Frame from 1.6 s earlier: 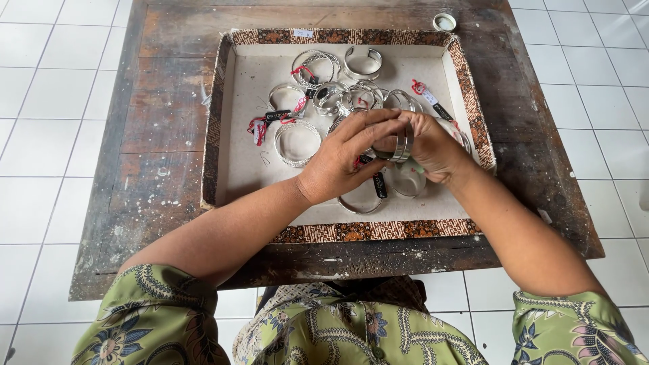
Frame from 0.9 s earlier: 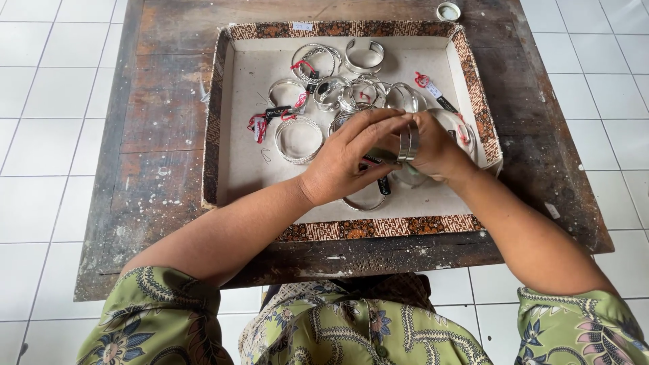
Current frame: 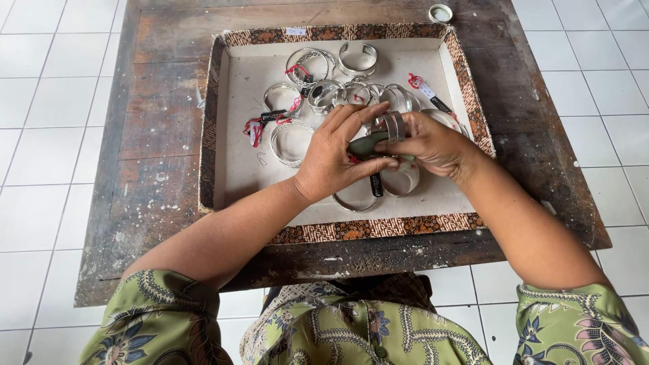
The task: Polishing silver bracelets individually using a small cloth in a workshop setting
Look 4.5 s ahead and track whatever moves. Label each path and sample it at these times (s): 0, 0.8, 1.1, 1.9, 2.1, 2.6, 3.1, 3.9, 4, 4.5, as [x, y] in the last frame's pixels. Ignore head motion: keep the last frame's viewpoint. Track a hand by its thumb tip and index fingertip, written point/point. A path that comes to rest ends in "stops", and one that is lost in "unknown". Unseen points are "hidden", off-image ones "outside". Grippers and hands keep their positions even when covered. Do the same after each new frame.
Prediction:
wide silver cuff bracelet: [392, 129] [400, 143] [396, 138] [390, 124] [391, 130] [380, 148] [382, 151] [391, 144] [393, 144] [403, 153]
small green polishing cloth: [367, 145] [377, 154] [373, 148] [363, 139] [364, 142] [370, 127] [375, 115] [378, 138] [380, 141] [374, 138]
left hand: [397, 161]/[386, 103] [391, 159]/[402, 120] [395, 160]/[395, 111] [395, 164]/[385, 102] [397, 165]/[385, 110] [389, 141]/[374, 111] [386, 143]/[380, 127] [394, 169]/[389, 114] [395, 167]/[395, 117] [392, 152]/[411, 135]
right hand: [376, 148]/[370, 142] [373, 142]/[369, 135] [372, 144]/[369, 133] [371, 136]/[370, 141] [362, 143]/[362, 135] [371, 121]/[376, 109] [376, 117]/[391, 115] [368, 138]/[381, 123] [367, 140]/[379, 126] [373, 146]/[373, 129]

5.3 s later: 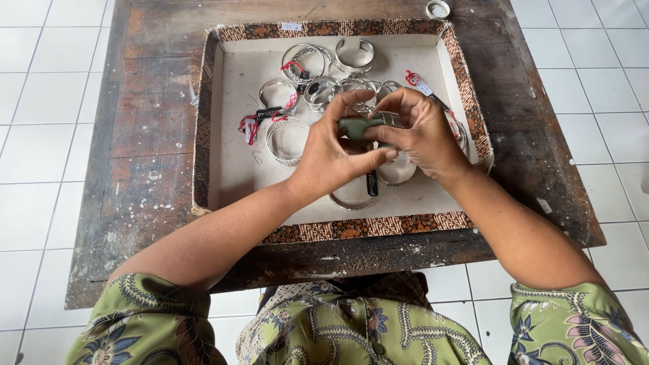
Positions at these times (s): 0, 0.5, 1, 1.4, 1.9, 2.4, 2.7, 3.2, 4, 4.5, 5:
wide silver cuff bracelet: [386, 124] [381, 132] [371, 126] [363, 120] [354, 114] [363, 116] [352, 111] [349, 119] [344, 124] hidden hidden
small green polishing cloth: [358, 128] [383, 116] [368, 132] [362, 121] [367, 140] [357, 135] [365, 132] [358, 137] [364, 133] [367, 128] [366, 121]
left hand: [392, 154]/[368, 94] [371, 118]/[366, 97] [356, 98]/[363, 92] [355, 104]/[364, 100] [334, 93]/[362, 99] [354, 102]/[367, 98] [338, 96]/[367, 101] [332, 102]/[350, 96] [325, 100]/[360, 106] [353, 116]/[362, 104] [380, 139]/[375, 117]
right hand: [361, 133]/[374, 110] [380, 116]/[379, 108] [375, 130]/[382, 127] [376, 122]/[384, 128] [366, 140]/[370, 131] [364, 139]/[378, 143] [372, 132]/[370, 131] [364, 134]/[362, 120] [368, 133]/[365, 128] [377, 131]/[384, 135] [375, 120]/[386, 134]

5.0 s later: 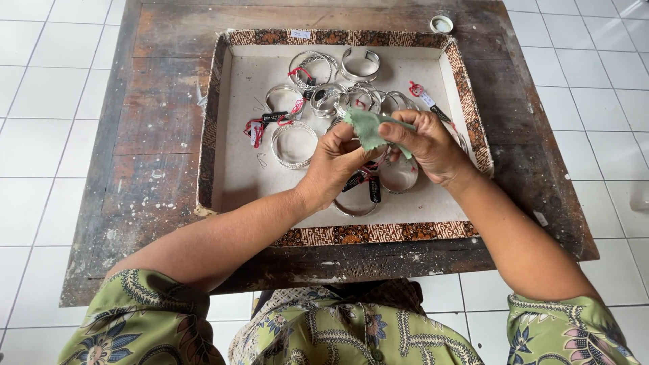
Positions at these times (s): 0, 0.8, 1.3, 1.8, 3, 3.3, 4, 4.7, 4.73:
wide silver cuff bracelet: hidden [373, 131] hidden hidden hidden [364, 120] stops
small green polishing cloth: [371, 129] [382, 119] [371, 129] [373, 136] [370, 139] [379, 136] [370, 151] stops
left hand: [384, 147]/[380, 125] [375, 136]/[377, 121] [381, 141]/[379, 127] [372, 144]/[372, 131] [375, 140]/[377, 104] [349, 117]/[361, 96] [340, 102]/[362, 89] [348, 111]/[367, 105] [345, 109]/[367, 105]
right hand: [380, 128]/[390, 142] [396, 115]/[393, 130] [380, 137]/[394, 143] [379, 136]/[385, 136] [374, 133]/[378, 136] [386, 131]/[379, 126] [369, 145]/[371, 139] [375, 137]/[371, 136] [376, 138]/[369, 133]

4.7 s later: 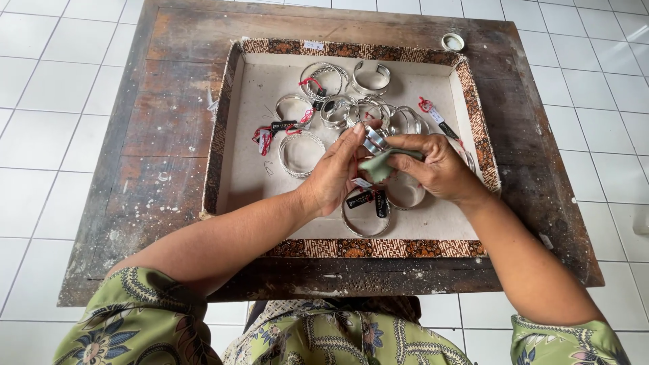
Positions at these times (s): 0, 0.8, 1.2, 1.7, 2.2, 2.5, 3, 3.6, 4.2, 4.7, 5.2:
wide silver cuff bracelet: [373, 140] [381, 142] [375, 144] [374, 142] [376, 148] [383, 147] [407, 123] [438, 93] [426, 114] stops
small green polishing cloth: [379, 165] [371, 160] [379, 167] [385, 161] [384, 166] [372, 165] [414, 121] [427, 110] [413, 132] [405, 127] [410, 123]
silver bracelet with dark stone: [338, 111] [338, 111] [338, 111] [338, 111] [338, 111] [338, 111] [338, 111] [345, 106] [356, 114] [344, 110] [345, 100]
left hand: [358, 125]/[379, 121] [368, 137]/[387, 130] [360, 136]/[383, 135] [358, 131]/[387, 138] [359, 132]/[386, 138] [373, 140]/[389, 135] [370, 114]/[381, 93] [350, 135]/[357, 136] [352, 127]/[356, 124] [343, 113]/[344, 107] [345, 98]/[345, 95]
right hand: [387, 155]/[381, 150] [377, 163]/[386, 162] [382, 162]/[380, 159] [384, 158]/[378, 156] [387, 163]/[378, 160] [375, 168]/[390, 174] [423, 125]/[428, 143] [425, 112]/[434, 114] [421, 133]/[419, 129] [421, 135]/[411, 123] [424, 127]/[411, 118]

